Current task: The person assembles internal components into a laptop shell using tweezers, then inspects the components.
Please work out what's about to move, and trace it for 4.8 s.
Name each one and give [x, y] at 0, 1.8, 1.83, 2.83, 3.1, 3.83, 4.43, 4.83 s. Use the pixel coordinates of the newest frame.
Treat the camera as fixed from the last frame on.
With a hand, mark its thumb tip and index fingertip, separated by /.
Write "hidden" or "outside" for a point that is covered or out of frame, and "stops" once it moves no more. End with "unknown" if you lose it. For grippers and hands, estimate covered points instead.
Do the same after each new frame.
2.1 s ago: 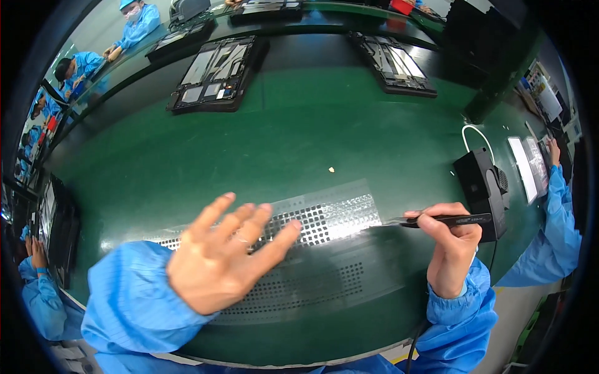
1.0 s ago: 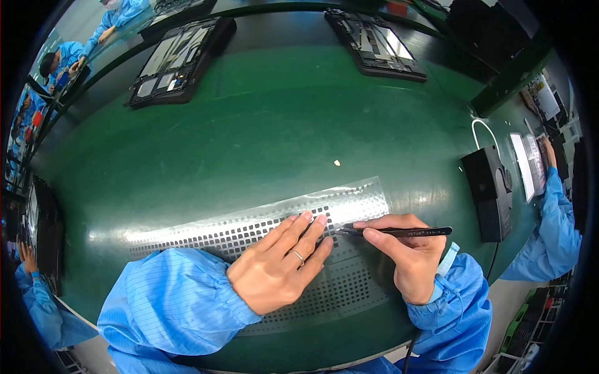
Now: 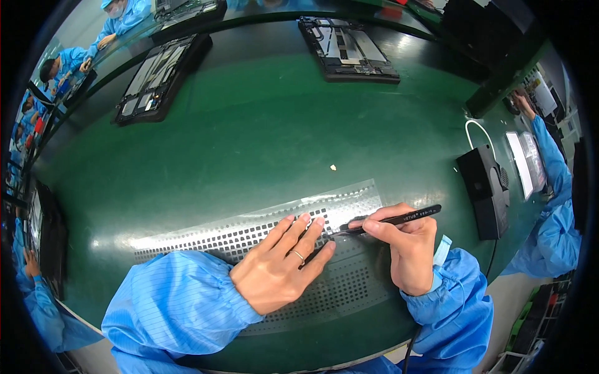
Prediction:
black tweezers: [390, 221] [397, 67] [398, 67] [555, 223] [539, 254] [541, 252] [541, 248] [541, 246]
black laptop shell: [347, 50] [352, 50] [354, 50] [565, 213] [550, 232] [568, 244] [547, 228] [549, 227]
left hand: [302, 266]/[329, 245] [327, 97]/[318, 69] [327, 95]/[316, 67] [462, 250]/[502, 223] [454, 262]/[487, 247] unknown
right hand: [370, 224]/[367, 218] [387, 63]/[386, 63] [389, 62]/[388, 62] [560, 225]/[557, 217] [541, 257]/[543, 244] [532, 253]/[539, 247] [532, 249]/[538, 243] [532, 250]/[537, 242]

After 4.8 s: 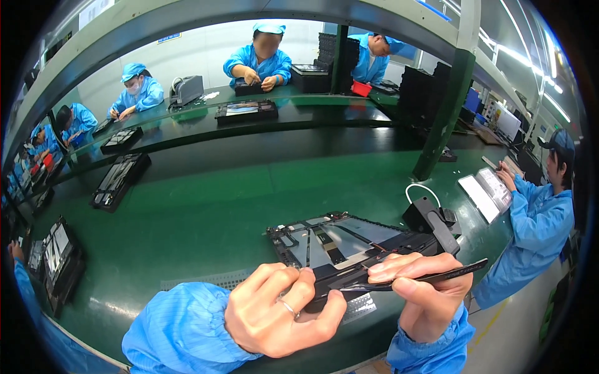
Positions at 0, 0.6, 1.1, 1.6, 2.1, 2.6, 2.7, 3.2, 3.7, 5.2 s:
black tweezers: [416, 280] [439, 235] [471, 187] [457, 185] [406, 284] [404, 283] [403, 283] [422, 260] [438, 229] [430, 226]
black laptop shell: [344, 251] [362, 237] [391, 218] [355, 245] [353, 247] [357, 246] [358, 246] [363, 244] [377, 235] [371, 233]
left hand: [314, 298]/[340, 291] [374, 295]/[400, 273] [308, 231]/[320, 214] [312, 280]/[320, 262] [328, 297]/[331, 283] unknown
right hand: [397, 288]/[400, 277] [407, 225]/[417, 206] [471, 180]/[470, 173] [458, 178]/[451, 175] [388, 293]/[386, 286] [384, 291]/[383, 287] [385, 291]/[383, 287] [414, 264]/[413, 260] [430, 232]/[429, 226] [418, 230]/[416, 223]

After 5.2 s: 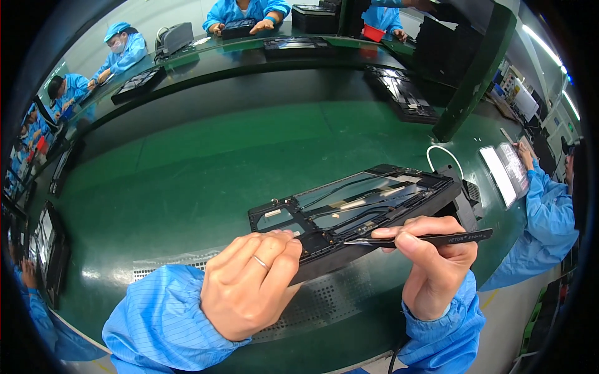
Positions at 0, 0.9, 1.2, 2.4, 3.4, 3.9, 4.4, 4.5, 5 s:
black tweezers: [421, 240] [443, 261] [426, 246] [389, 252] [372, 237] [381, 223] [437, 123] [430, 115] [390, 109]
black laptop shell: [351, 213] [279, 139] [195, 104] [194, 121] stops
black laptop shell: [402, 93] [402, 93] [402, 93] [402, 93] [402, 93] [402, 93] [402, 93] [402, 93] [372, 93]
left hand: [291, 277]/[294, 245] [206, 176]/[214, 147] [184, 123]/[187, 116] [255, 276]/[262, 250] [309, 282]/[324, 260] [321, 273]/[335, 251] [324, 201]/[328, 174] [333, 170]/[335, 144] [349, 133]/[337, 108]
right hand: [403, 242]/[402, 230] [427, 265]/[428, 256] [405, 247]/[408, 240] [371, 256]/[372, 246] [356, 241]/[354, 235] [368, 227]/[367, 223] [430, 120]/[428, 120] [424, 110]/[423, 109] [386, 106]/[385, 105]

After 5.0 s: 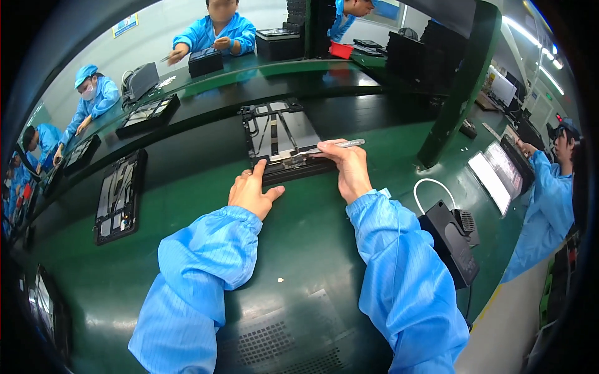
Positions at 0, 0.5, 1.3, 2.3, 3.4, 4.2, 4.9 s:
black tweezers: [329, 148] [391, 186] outside outside outside [504, 240] [433, 191]
black laptop shell: [284, 139] [308, 174] [319, 369] [308, 366] [297, 364] [381, 282] [320, 283]
left hand: [280, 190]/[262, 159] [239, 213]/[240, 175] outside outside outside [314, 328]/[291, 273] [228, 339]/[231, 322]
right hand: [323, 145]/[323, 144] [392, 181]/[381, 176] outside outside outside [503, 229]/[503, 216] [449, 189]/[438, 181]

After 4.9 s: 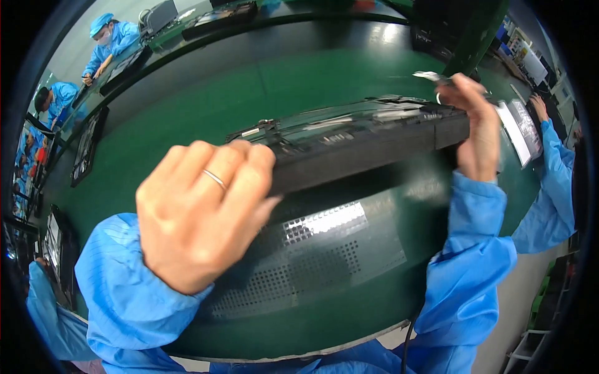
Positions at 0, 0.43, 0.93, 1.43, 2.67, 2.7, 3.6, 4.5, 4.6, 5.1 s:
black tweezers: [454, 84] [438, 226] [437, 221] [443, 205] [456, 129] [456, 129] [420, 175] [451, 196] [449, 189] [407, 189]
black laptop shell: [351, 145] [354, 158] [356, 160] [362, 156] [368, 126] [368, 127] [368, 130] [213, 59] [222, 66] [201, 78]
left hand: [250, 200]/[262, 153] [334, 236]/[337, 222] [340, 232]/[339, 224] [341, 225]/[344, 207] [330, 202]/[330, 143] [329, 203]/[329, 144] [324, 203]/[327, 148] [225, 71]/[223, 55] [263, 81]/[246, 65] [264, 205]/[303, 170]
right hand: [469, 83]/[458, 78] [419, 232]/[418, 223] [419, 224]/[417, 218] [440, 208]/[436, 200] [452, 132]/[449, 118] [452, 133]/[449, 119] [410, 201]/[441, 169] [424, 196]/[441, 175] [425, 189]/[438, 172] [387, 201]/[386, 184]

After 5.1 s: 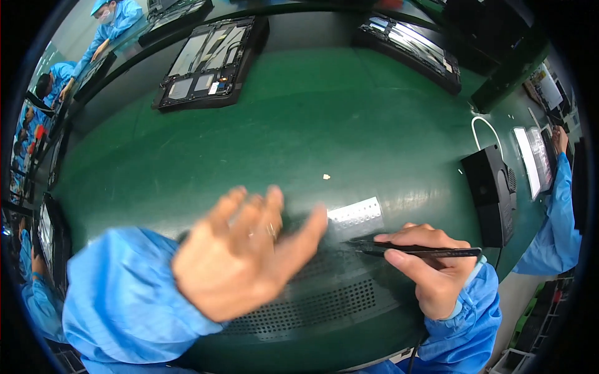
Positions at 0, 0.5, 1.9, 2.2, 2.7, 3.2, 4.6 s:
black tweezers: [414, 250] [392, 236] [446, 81] [374, 79] [437, 57] [438, 63] [554, 211]
black laptop shell: [410, 50] [410, 50] [400, 51] [399, 41] [381, 52] [397, 52] [540, 183]
left hand: [266, 245]/[311, 214] [305, 285]/[331, 255] [348, 264]/[372, 238] [352, 260]/[376, 234] [376, 115]/[367, 81] [371, 96]/[361, 55] [499, 224]/[520, 195]
right hand: [391, 258]/[394, 240] [372, 240]/[371, 228] [440, 77]/[442, 76] [364, 79]/[360, 78] [433, 53]/[431, 52] [435, 61]/[432, 59] [547, 216]/[554, 207]

